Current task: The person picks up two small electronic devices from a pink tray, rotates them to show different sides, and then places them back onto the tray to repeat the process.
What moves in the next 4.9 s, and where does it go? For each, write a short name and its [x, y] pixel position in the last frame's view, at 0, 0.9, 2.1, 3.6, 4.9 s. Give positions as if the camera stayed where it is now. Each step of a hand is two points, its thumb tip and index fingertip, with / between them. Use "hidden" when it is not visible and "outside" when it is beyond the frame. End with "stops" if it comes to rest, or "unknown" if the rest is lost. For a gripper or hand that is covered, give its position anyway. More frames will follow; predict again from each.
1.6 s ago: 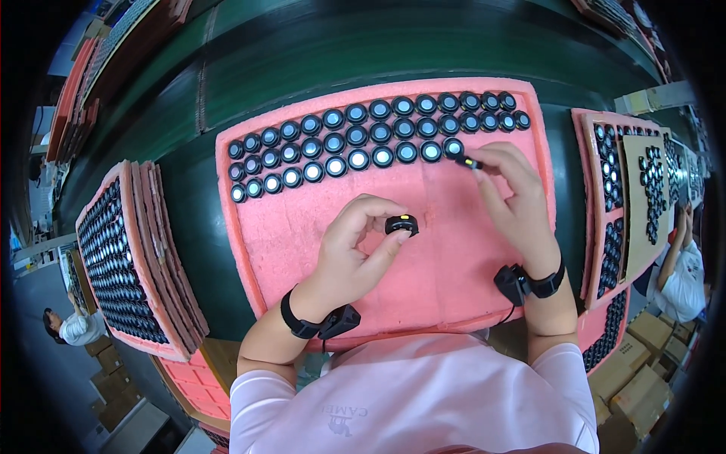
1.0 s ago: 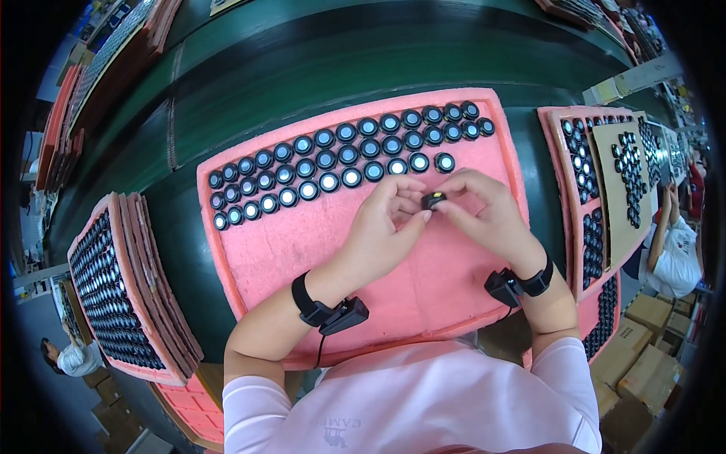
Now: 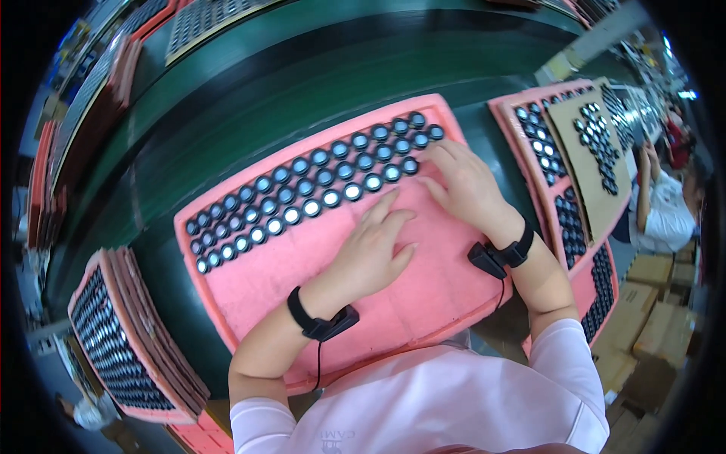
small round black device: hidden hidden hidden [336, 283] [357, 261]
small round black device: hidden hidden hidden [344, 292] [332, 275]
left hand: [411, 247]/[411, 215] [411, 266]/[415, 243] [371, 266]/[376, 246] [352, 293]/[340, 272] [337, 290]/[320, 256]
right hand: [432, 176]/[430, 160] [586, 156]/[594, 149] [386, 272]/[370, 254] [355, 292]/[345, 289] [372, 275]/[353, 242]

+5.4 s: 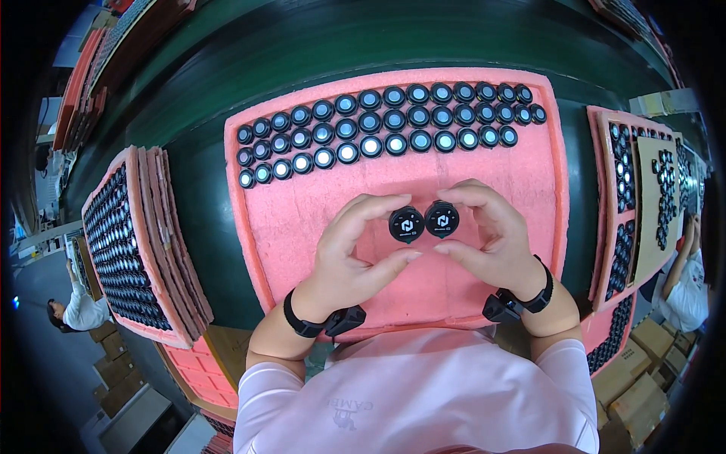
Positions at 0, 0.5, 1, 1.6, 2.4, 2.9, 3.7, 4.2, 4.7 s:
small round black device: [441, 219] [443, 226] [444, 229] [443, 230] [525, 137] stops
small round black device: [406, 224] [406, 232] [406, 234] [408, 237] [430, 226] [499, 198] [542, 134] stops
left hand: [404, 244]/[403, 197] [398, 240]/[407, 219] [406, 244]/[408, 222] [412, 246]/[412, 226] [422, 235]/[431, 211] [484, 212]/[486, 184] [517, 213]/[525, 178] [502, 199]/[504, 186] [501, 189]/[495, 190]
right hand: [442, 243]/[439, 197] [440, 239]/[438, 215] [441, 241]/[434, 210] [442, 238]/[442, 221] [534, 152]/[535, 138] [504, 213]/[503, 193] [549, 151]/[551, 137] [595, 199]/[604, 179] [657, 232]/[668, 227]

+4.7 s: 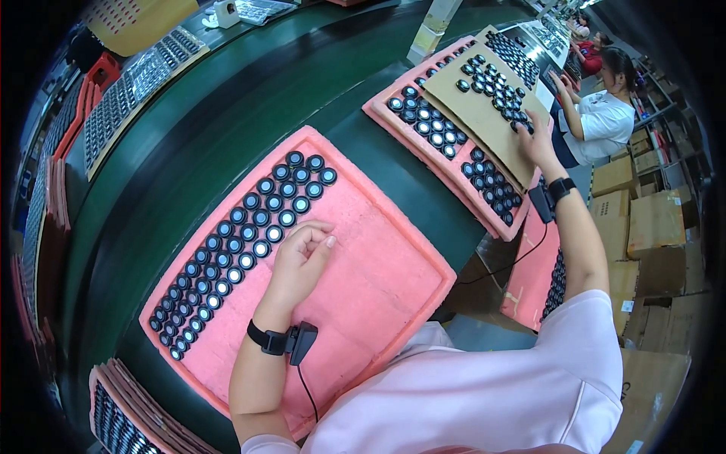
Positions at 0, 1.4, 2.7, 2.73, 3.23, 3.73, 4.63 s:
right hand: [519, 126]/[526, 110] [502, 126]/[501, 114] [295, 331]/[262, 309] [292, 329]/[261, 304] [293, 329]/[280, 312] [301, 332]/[283, 313] [302, 329]/[284, 313]

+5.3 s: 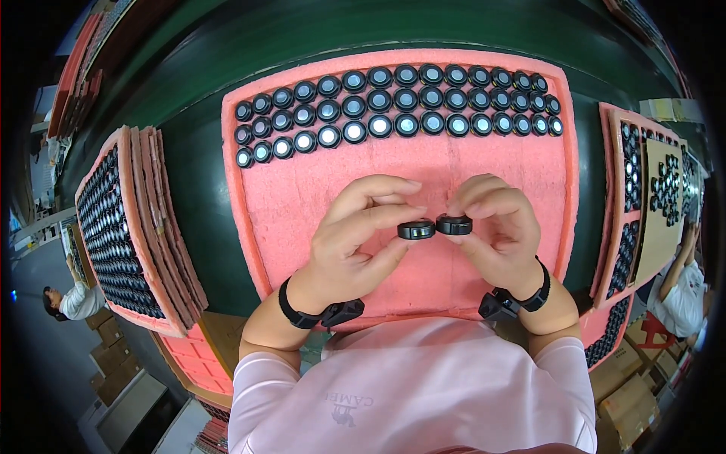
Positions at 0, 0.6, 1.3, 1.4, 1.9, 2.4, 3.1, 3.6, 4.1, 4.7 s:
small round black device: [416, 229] [413, 227] [409, 229] [408, 227] [380, 198] [345, 201] [252, 183] stops
small round black device: [454, 226] [453, 226] [447, 228] [446, 227] [429, 201] [414, 204] [270, 178] [267, 173] stops
left hand: [405, 236]/[420, 209] [413, 238]/[415, 214] [410, 235]/[416, 217] [408, 232]/[413, 214] [379, 210]/[380, 188] [339, 212]/[337, 192] [249, 192]/[245, 168] [268, 217]/[260, 190] [350, 225]/[361, 198] [422, 280]/[439, 253]
right hand: [447, 234]/[470, 214] [445, 236]/[453, 214] [443, 239]/[444, 220] [442, 234]/[441, 213] [443, 215]/[432, 194] [429, 213]/[417, 189] [284, 181]/[271, 169] [352, 187]/[338, 155] [643, 207]/[650, 197] [650, 190]/[658, 187]

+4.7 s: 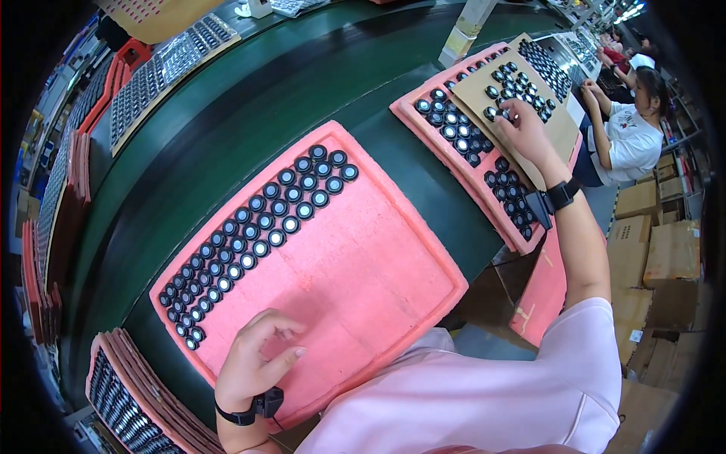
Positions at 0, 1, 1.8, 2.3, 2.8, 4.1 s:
left hand: [303, 355]/[300, 333] [271, 310]/[269, 295] [287, 325]/[270, 307] [287, 328]/[270, 309] [296, 339]/[268, 306] [285, 327]/[258, 301]
right hand: [497, 120]/[504, 109] [279, 312]/[265, 305] [289, 316]/[274, 303] [293, 323]/[282, 317] [303, 329]/[282, 304] unknown

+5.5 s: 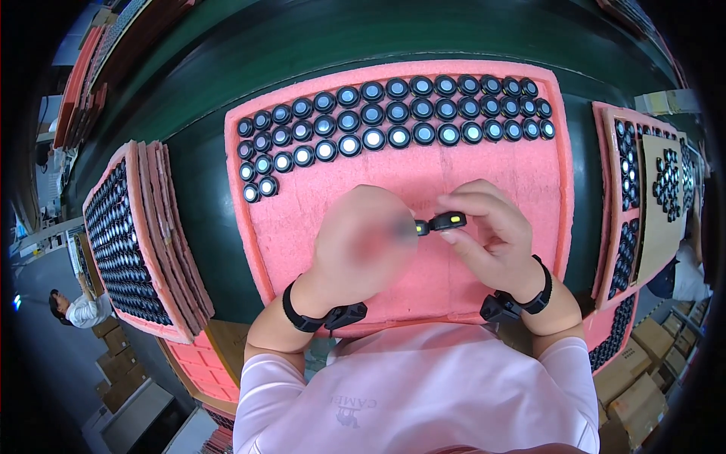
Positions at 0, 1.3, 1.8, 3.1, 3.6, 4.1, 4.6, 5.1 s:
small round black device: [413, 229] [349, 212] [296, 196] [286, 185] stops
small round black device: [449, 220] [402, 209] [316, 192] [307, 180] stops
small round black device: hidden hidden hidden hidden hidden hidden [459, 238] [402, 218]
small round black device: hidden hidden hidden hidden hidden hidden [462, 226] [435, 200]
left hand: [406, 239]/[408, 214] [348, 226]/[351, 203] [291, 208]/[291, 194] [367, 235]/[359, 232] [392, 242]/[390, 238] [419, 265]/[416, 253] [438, 247]/[435, 231] [391, 208]/[402, 196]
right hand: [445, 233]/[443, 213] [417, 219]/[404, 199] [335, 197]/[326, 191] [641, 183]/[644, 176] [653, 203]/[659, 193] [655, 198]/[659, 178] [465, 250]/[464, 215] [424, 224]/[425, 181]

